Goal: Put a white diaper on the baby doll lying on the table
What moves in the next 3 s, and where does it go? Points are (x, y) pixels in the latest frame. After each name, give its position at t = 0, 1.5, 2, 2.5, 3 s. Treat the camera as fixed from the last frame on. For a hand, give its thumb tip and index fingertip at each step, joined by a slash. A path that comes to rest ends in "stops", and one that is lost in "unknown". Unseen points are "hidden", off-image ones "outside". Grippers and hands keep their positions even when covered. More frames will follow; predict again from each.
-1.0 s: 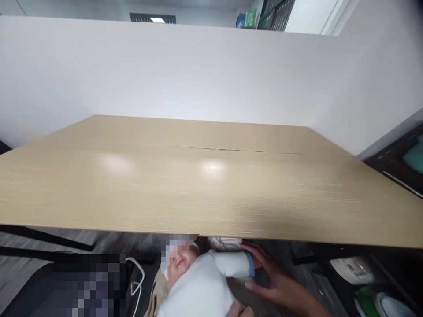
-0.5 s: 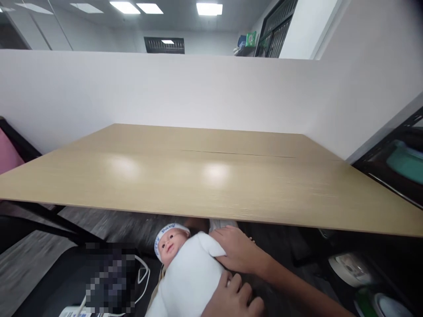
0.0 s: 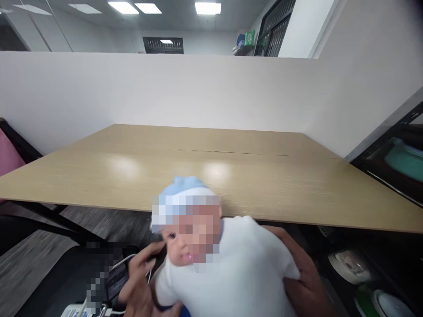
baby doll in white outfit: (235, 286) (219, 158) (217, 149) stops
left hand: (178, 278)/(165, 244) (195, 153)/(190, 148) (193, 147)/(190, 142) (193, 150)/(188, 143) (192, 160)/(187, 154)
right hand: (265, 262)/(252, 236) (241, 158)/(241, 151) (238, 149)/(241, 146) (241, 155)/(247, 146) (240, 158)/(246, 152)

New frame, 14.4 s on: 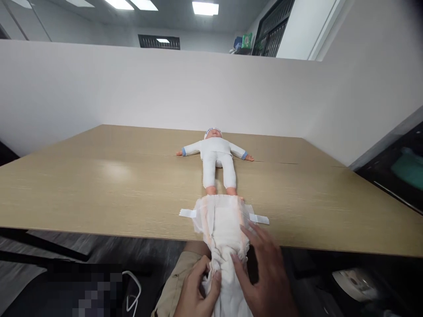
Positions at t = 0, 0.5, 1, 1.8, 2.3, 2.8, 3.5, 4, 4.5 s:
baby doll in white outfit: (216, 153) (216, 153) (215, 153) (212, 143) (208, 142) (212, 149) stops
white diaper: (226, 251) (221, 235) (220, 239) (216, 197) (215, 188) (213, 178) (213, 178) (213, 174) (212, 155)
left hand: (221, 271)/(218, 282) (195, 194)/(213, 180) (226, 193)/(232, 194) (225, 135)/(226, 127) (226, 144)/(230, 134) (204, 175)/(211, 165) (194, 179)/(205, 176) (201, 175)/(204, 175) (210, 138)/(208, 141)
right hand: (236, 253)/(243, 229) (212, 234)/(206, 214) (212, 242)/(205, 213) (205, 171)/(201, 164) unknown

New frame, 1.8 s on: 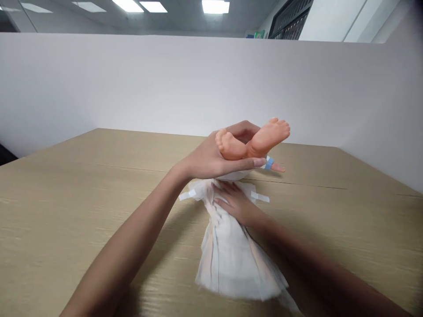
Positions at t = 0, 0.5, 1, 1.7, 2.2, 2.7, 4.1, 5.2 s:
baby doll in white outfit: (231, 167) (226, 168) (230, 177) stops
white diaper: (231, 238) (230, 224) (228, 211) (228, 211) (228, 205) (226, 174) (226, 184) (224, 184)
left hand: (268, 166)/(266, 147) (269, 184)/(271, 161) (218, 227)/(231, 208) (201, 223)/(217, 217) (212, 214)/(216, 212) (225, 153)/(221, 155) (246, 182)/(242, 169) (199, 177)/(195, 174)

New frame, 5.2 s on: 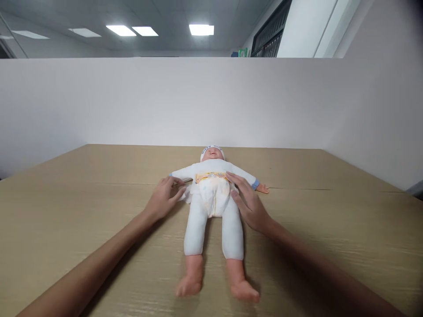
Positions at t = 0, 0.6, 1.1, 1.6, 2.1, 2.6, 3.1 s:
left hand: (187, 188)/(184, 186) (201, 169)/(195, 182) (202, 180)/(198, 188) (214, 218)/(202, 217) (209, 215)/(205, 218) (209, 214)/(197, 202) (211, 209)/(211, 207)
right hand: (231, 190)/(224, 177) (200, 182)/(209, 182) (215, 178)/(213, 179) (224, 218)/(226, 218) (222, 221)/(221, 218) (221, 213)/(228, 208) (222, 213)/(225, 215)

